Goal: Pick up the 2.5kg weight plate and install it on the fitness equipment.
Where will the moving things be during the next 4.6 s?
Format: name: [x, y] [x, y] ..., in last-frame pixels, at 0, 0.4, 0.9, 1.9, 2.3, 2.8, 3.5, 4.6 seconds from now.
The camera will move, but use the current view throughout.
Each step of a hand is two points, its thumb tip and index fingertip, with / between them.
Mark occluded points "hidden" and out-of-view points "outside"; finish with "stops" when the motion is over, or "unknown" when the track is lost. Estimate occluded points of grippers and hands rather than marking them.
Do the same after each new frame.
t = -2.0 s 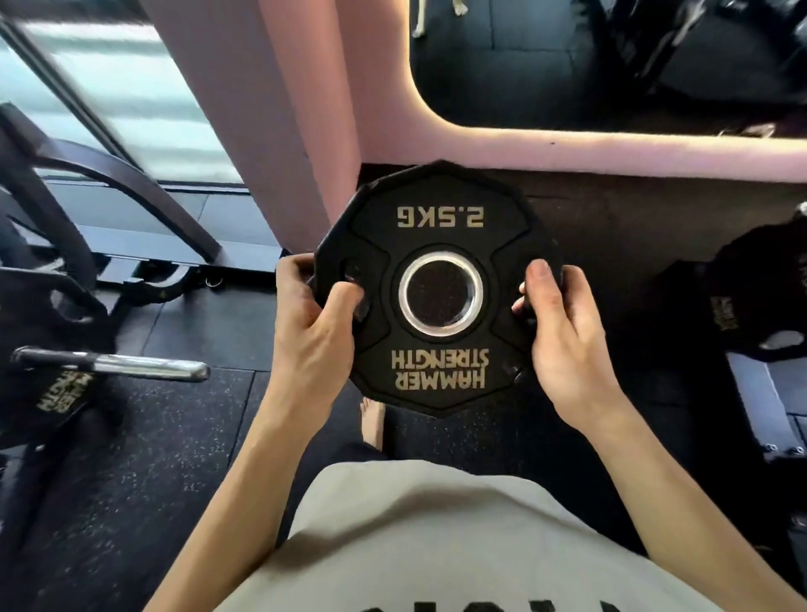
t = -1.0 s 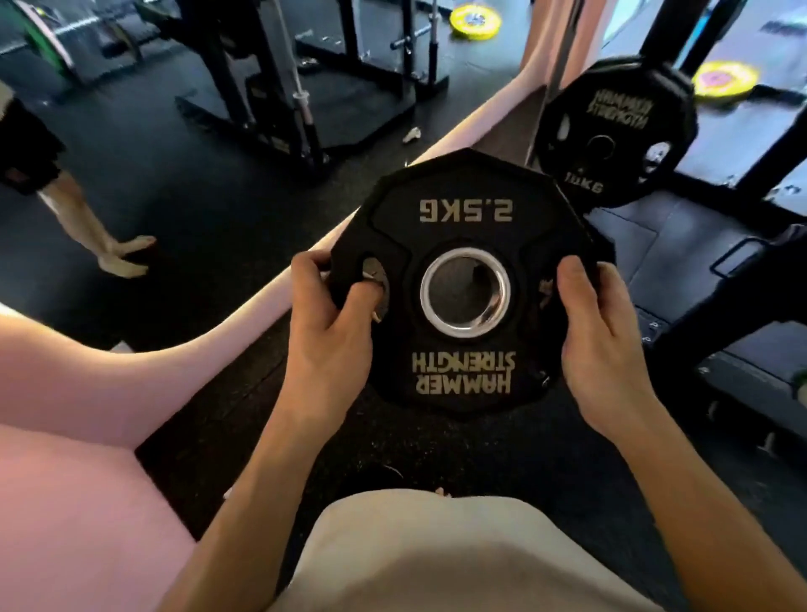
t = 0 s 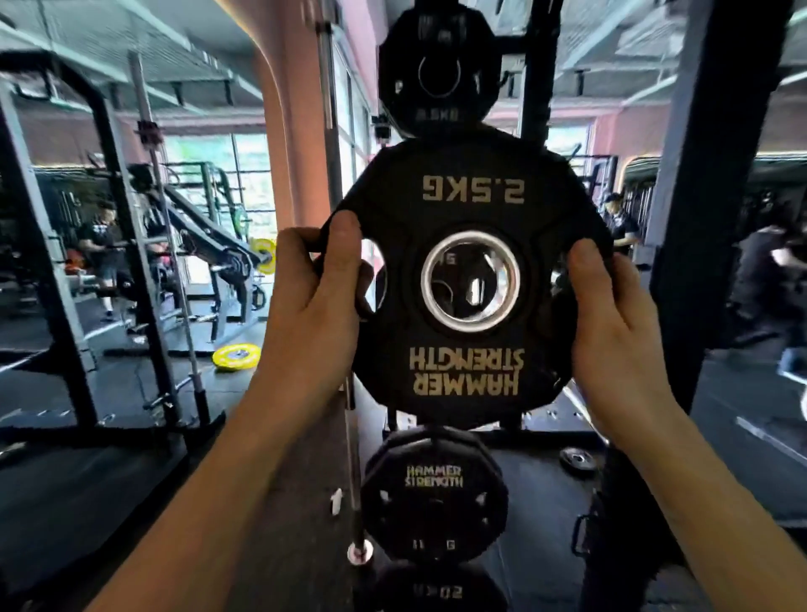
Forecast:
black 2.5kg weight plate: [469, 280] [468, 73] [457, 9] [440, 65] [440, 66] [438, 68] hidden hidden
left hand: [344, 214]/[348, 253] [360, 13]/[369, 63] outside [388, 28]/[391, 41] [392, 39]/[388, 40] [398, 162]/[397, 154] [354, 540]/[364, 542] outside
right hand: [579, 245]/[552, 268] [565, 55]/[541, 99] outside/[516, 1] [492, 38]/[484, 50] [495, 50]/[487, 65] [489, 161]/[480, 179] [496, 546]/[486, 561] unknown

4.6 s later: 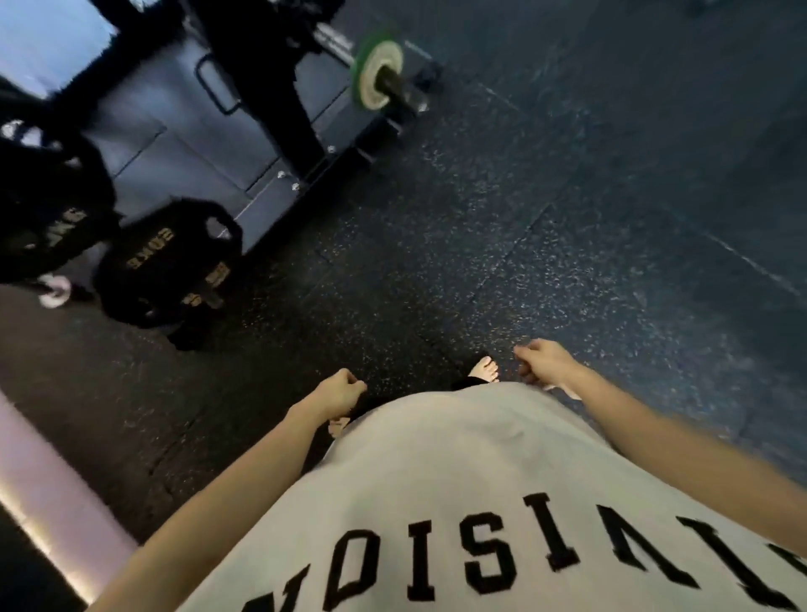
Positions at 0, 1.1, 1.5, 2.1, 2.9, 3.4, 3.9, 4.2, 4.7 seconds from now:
left hand: [363, 383]/[358, 386] [565, 43]/[558, 52] outside outside outside outside outside outside outside
right hand: [515, 347]/[518, 362] [715, 94]/[717, 100] outside outside outside outside outside outside outside

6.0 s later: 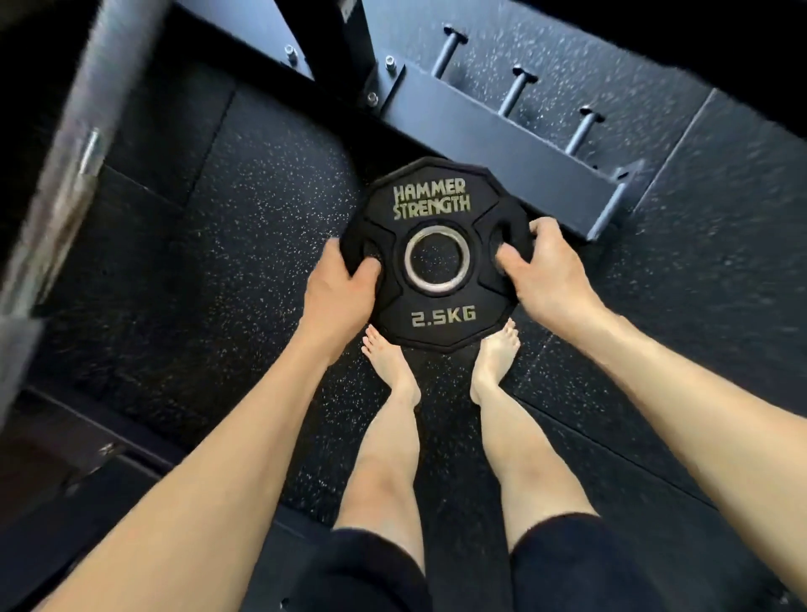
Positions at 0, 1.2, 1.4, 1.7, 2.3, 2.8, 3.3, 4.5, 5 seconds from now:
black 2.5kg weight plate: [436, 257] hidden hidden hidden hidden hidden outside outside outside

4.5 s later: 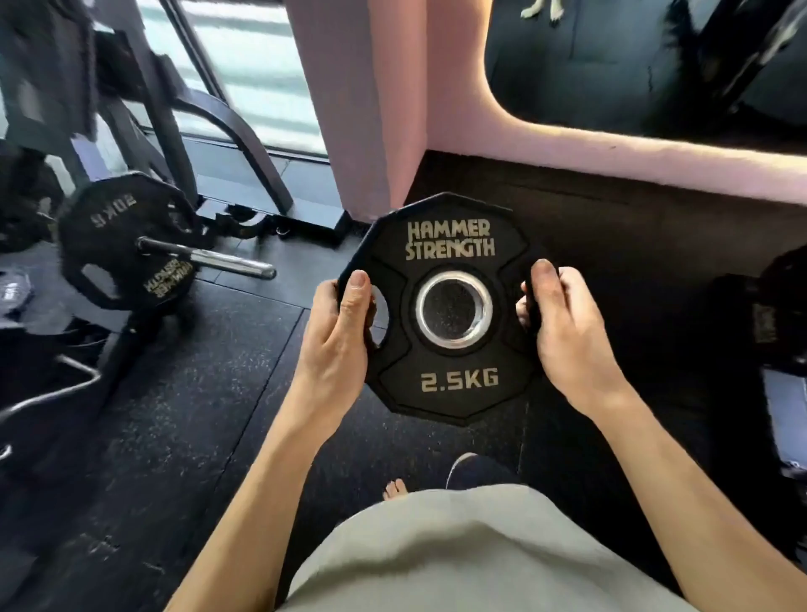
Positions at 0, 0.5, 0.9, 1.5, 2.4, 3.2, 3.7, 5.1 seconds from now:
black 2.5kg weight plate: [453, 309] [500, 80] [579, 7] outside outside hidden hidden hidden
left hand: [360, 260]/[372, 296] [445, 25]/[440, 85] outside outside outside unknown
right hand: [542, 255]/[523, 284] [564, 49]/[550, 74] outside outside outside unknown

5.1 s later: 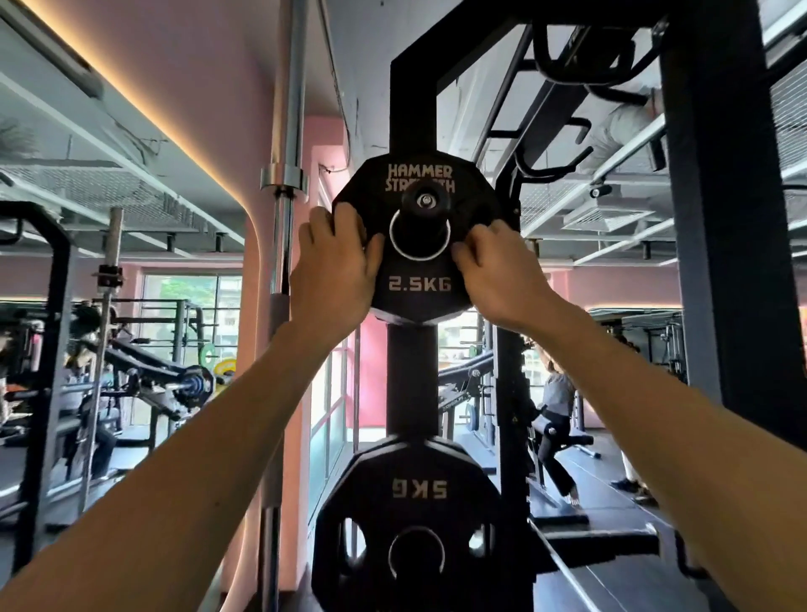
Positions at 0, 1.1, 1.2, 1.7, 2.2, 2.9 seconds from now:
black 2.5kg weight plate: [420, 236] [415, 304] [415, 304] hidden hidden hidden
left hand: [376, 233]/[351, 232] [369, 540]/[363, 549] [372, 543]/[363, 555] outside outside outside
right hand: [455, 236]/[464, 254] [453, 535]/[464, 557] [453, 538]/[464, 560] outside outside outside

